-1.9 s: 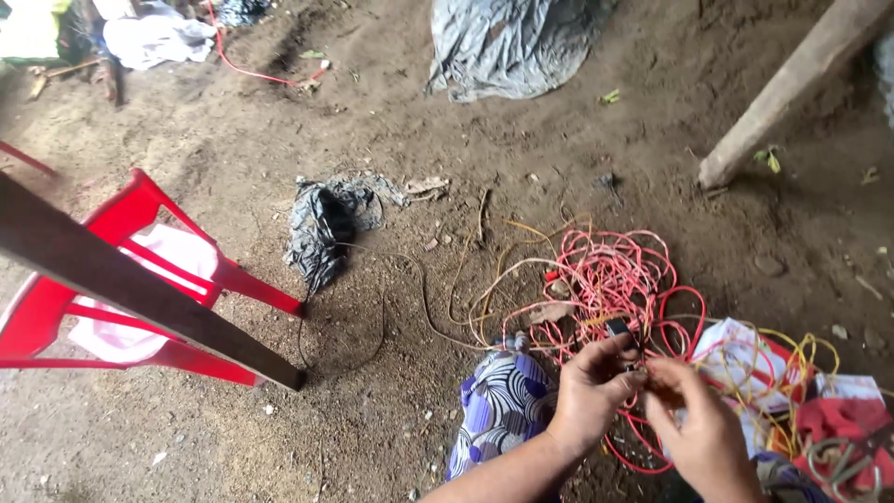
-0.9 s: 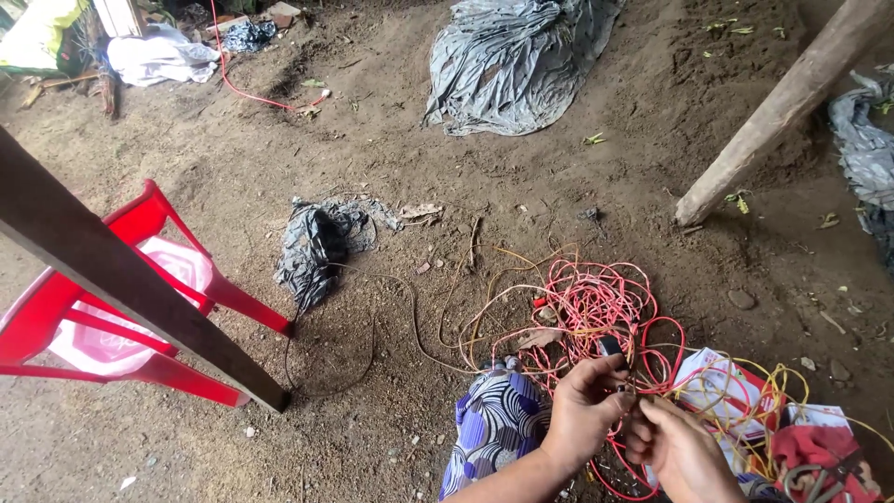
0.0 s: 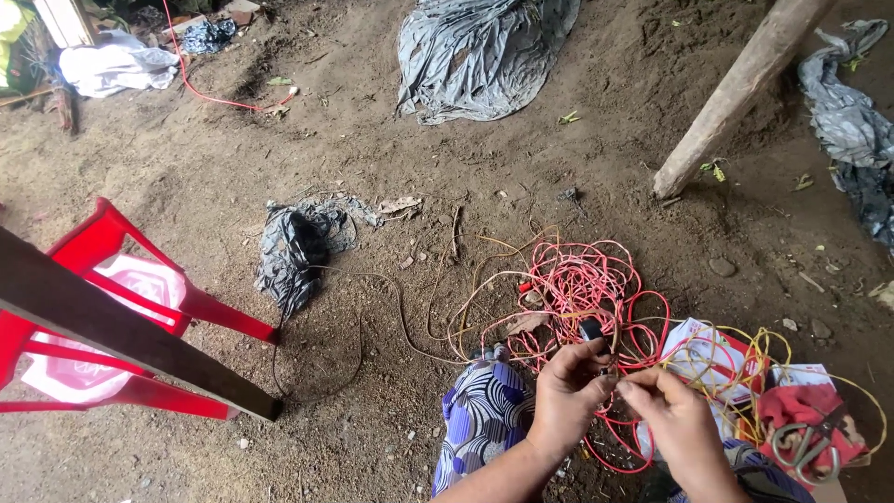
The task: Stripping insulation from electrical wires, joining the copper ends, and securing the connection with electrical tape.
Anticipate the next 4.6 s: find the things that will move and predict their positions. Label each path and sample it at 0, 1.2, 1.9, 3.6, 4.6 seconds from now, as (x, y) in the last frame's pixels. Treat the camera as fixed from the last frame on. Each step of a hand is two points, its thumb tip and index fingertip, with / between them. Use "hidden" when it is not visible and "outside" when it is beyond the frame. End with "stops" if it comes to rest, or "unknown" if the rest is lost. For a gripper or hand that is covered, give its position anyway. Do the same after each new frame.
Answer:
right hand: (625, 390)/(624, 388) (621, 382)/(618, 373) (616, 379)/(617, 370) (629, 370)/(623, 364) (617, 382)/(617, 370)

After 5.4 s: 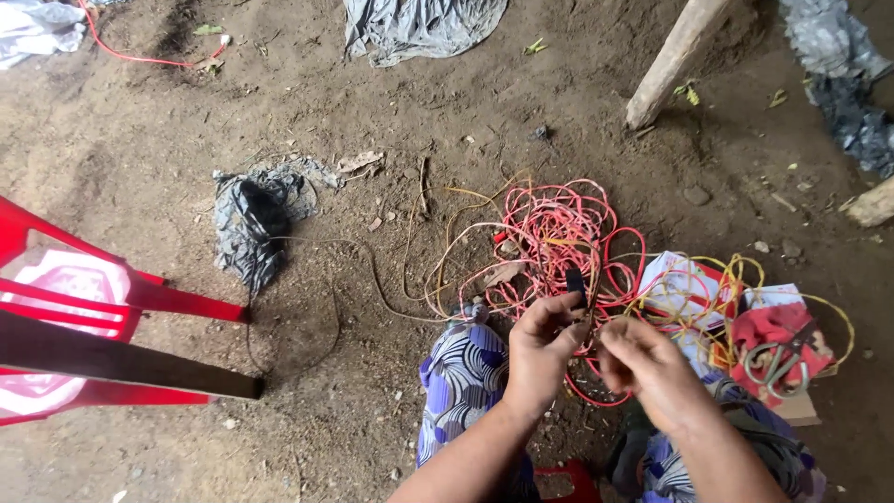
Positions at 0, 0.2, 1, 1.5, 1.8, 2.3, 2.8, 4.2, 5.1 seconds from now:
black electrical tape roll: (576, 284) (574, 288) (581, 295) (588, 292) (596, 291) (593, 283) (609, 286) (622, 310) (641, 297)
left hand: (583, 329)/(577, 300) (583, 328)/(576, 299) (589, 337)/(583, 306) (590, 341)/(594, 313) (593, 335)/(595, 307) (592, 329)/(596, 300) (595, 340)/(602, 302) (597, 341)/(612, 325) (574, 342)/(578, 337)
right hand: (602, 343)/(598, 338) (610, 344)/(606, 319) (602, 348)/(598, 336) (605, 352)/(609, 356) (603, 342)/(603, 348) (606, 337)/(595, 340) (604, 343)/(597, 347) (611, 353)/(613, 319) (651, 309)/(654, 323)

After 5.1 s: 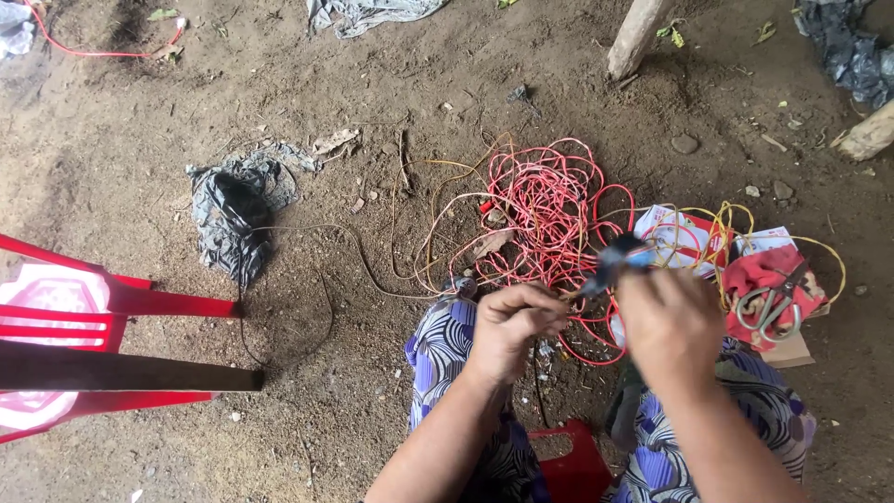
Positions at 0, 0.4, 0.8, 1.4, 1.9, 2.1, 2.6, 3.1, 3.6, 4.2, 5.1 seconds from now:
black electrical tape roll: (622, 257) (630, 276) (609, 281) (609, 284) (607, 283) (597, 290) (625, 300) (639, 300) (659, 298) (678, 304) (628, 337)
spliced electrical wire: (570, 298) (582, 290) (580, 304) (581, 314) (581, 311) (577, 306) (594, 317) (601, 321) (592, 323) (585, 328) (580, 314)
left hand: (552, 313)/(555, 307) (566, 300)/(577, 289) (581, 314)/(577, 315) (579, 314)/(568, 325) (578, 310)/(570, 326) (579, 309)/(568, 324) (598, 323)/(586, 332) (604, 330)/(589, 339) (594, 334)/(583, 335) (597, 357)/(576, 332) (568, 326)/(586, 286)
right hand: (633, 269)/(636, 283) (632, 285)/(629, 286) (614, 289)/(608, 291) (614, 283)/(612, 290) (609, 287)/(607, 288) (598, 322)/(597, 317) (628, 289)/(590, 290) (669, 278)/(627, 292) (686, 314)/(646, 318) (697, 308)/(683, 326) (622, 334)/(628, 337)

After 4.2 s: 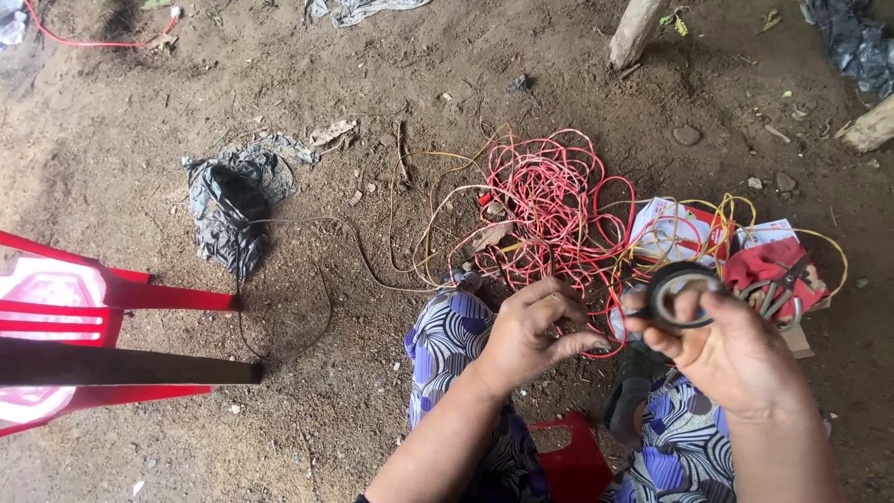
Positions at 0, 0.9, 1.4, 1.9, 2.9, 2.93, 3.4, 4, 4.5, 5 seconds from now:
black electrical tape roll: (684, 295) (633, 328) (631, 327) (638, 326) (633, 314) (631, 314) (630, 299) (593, 275) (597, 276) (582, 310)
spliced electrical wire: (590, 319) (584, 305) (588, 306) (585, 314) (591, 307) (591, 307) (576, 309) (567, 296) (575, 300) (579, 293)
left hand: (602, 347)/(580, 322) (572, 316)/(590, 276) (595, 317)/(592, 283) (580, 331)/(596, 288) (592, 323)/(595, 288) (590, 321)/(595, 288) (576, 317)/(586, 288) (560, 305)/(572, 275) (565, 311)/(584, 280) (576, 300)/(559, 285)
right hand: (704, 298)/(689, 316) (627, 325)/(633, 328) (629, 326)/(636, 325) (628, 313)/(641, 319) (636, 295)/(645, 306) (634, 295)/(644, 307) (631, 297)/(641, 285) (579, 312)/(577, 303) (585, 309)/(586, 292) (598, 308)/(597, 301)

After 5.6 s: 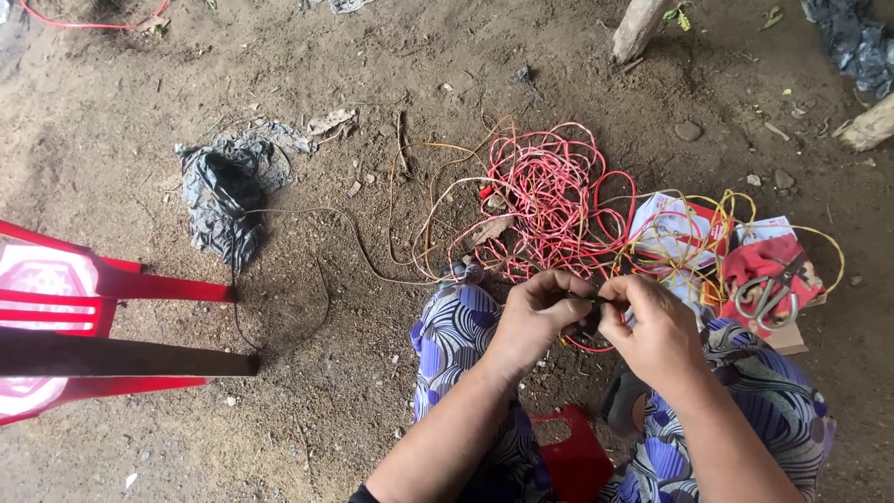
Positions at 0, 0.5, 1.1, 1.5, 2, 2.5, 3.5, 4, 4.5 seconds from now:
black electrical tape roll: (592, 319) (587, 331) (584, 329) (580, 295) (589, 302) (583, 292) (597, 292) (615, 324) (615, 312)
spliced electrical wire: (595, 298) (589, 307) (591, 308) (587, 302) (580, 291) (568, 278) (577, 286) (578, 292) (582, 301)
left hand: (587, 310)/(587, 289) (584, 317)/(589, 297) (593, 313)/(595, 296) (579, 320)/(582, 289) (573, 312)/(582, 280) (579, 293)/(571, 268) (578, 308)/(577, 276) (562, 316)/(585, 272) (581, 308)/(583, 295)
right hand: (609, 302)/(608, 296) (598, 315)/(589, 312) (597, 318)/(600, 309) (601, 311)/(600, 301) (596, 313)/(595, 282) (583, 319)/(605, 303) (600, 301)/(616, 288) (616, 297)/(600, 297) (602, 351)/(610, 310)

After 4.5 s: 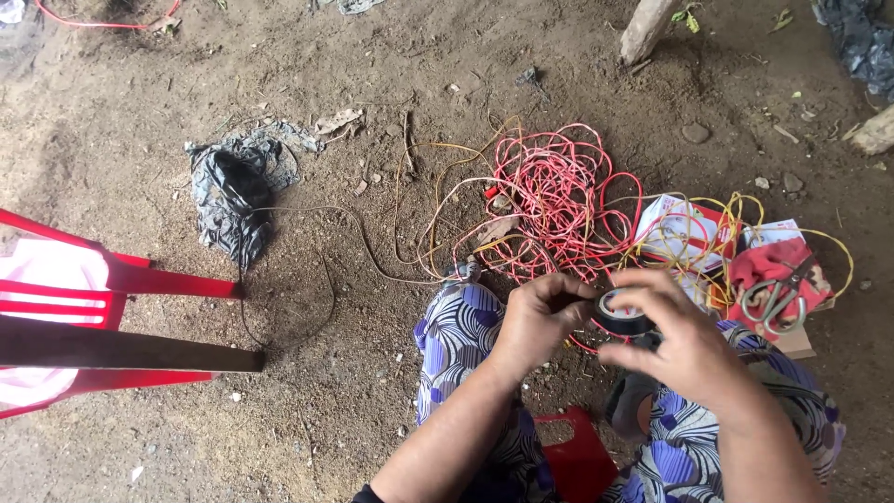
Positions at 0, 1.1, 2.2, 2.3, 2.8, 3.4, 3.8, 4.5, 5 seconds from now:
black electrical tape roll: (624, 312) (614, 315) (589, 297) (597, 293) (604, 301) (610, 307) (636, 314) (629, 313) (589, 283)
spliced electrical wire: (591, 300) (594, 308) (571, 291) (577, 286) (582, 284) (585, 280) (597, 300) (594, 292) (571, 282)
left hand: (590, 308)/(592, 295) (595, 310)/(592, 299) (571, 304)/(578, 271) (572, 301)/(574, 279) (589, 295)/(582, 278) (567, 309)/(586, 258) (581, 318)/(599, 292) (588, 293)/(590, 293) (573, 283)/(570, 281)
right hand: (611, 351)/(619, 310) (623, 322)/(639, 302) (607, 300)/(610, 296) (612, 298)/(615, 286) (626, 291)/(630, 278) (602, 319)/(615, 284) (644, 298)/(632, 276) (642, 296)/(623, 285) (637, 299)/(646, 282)

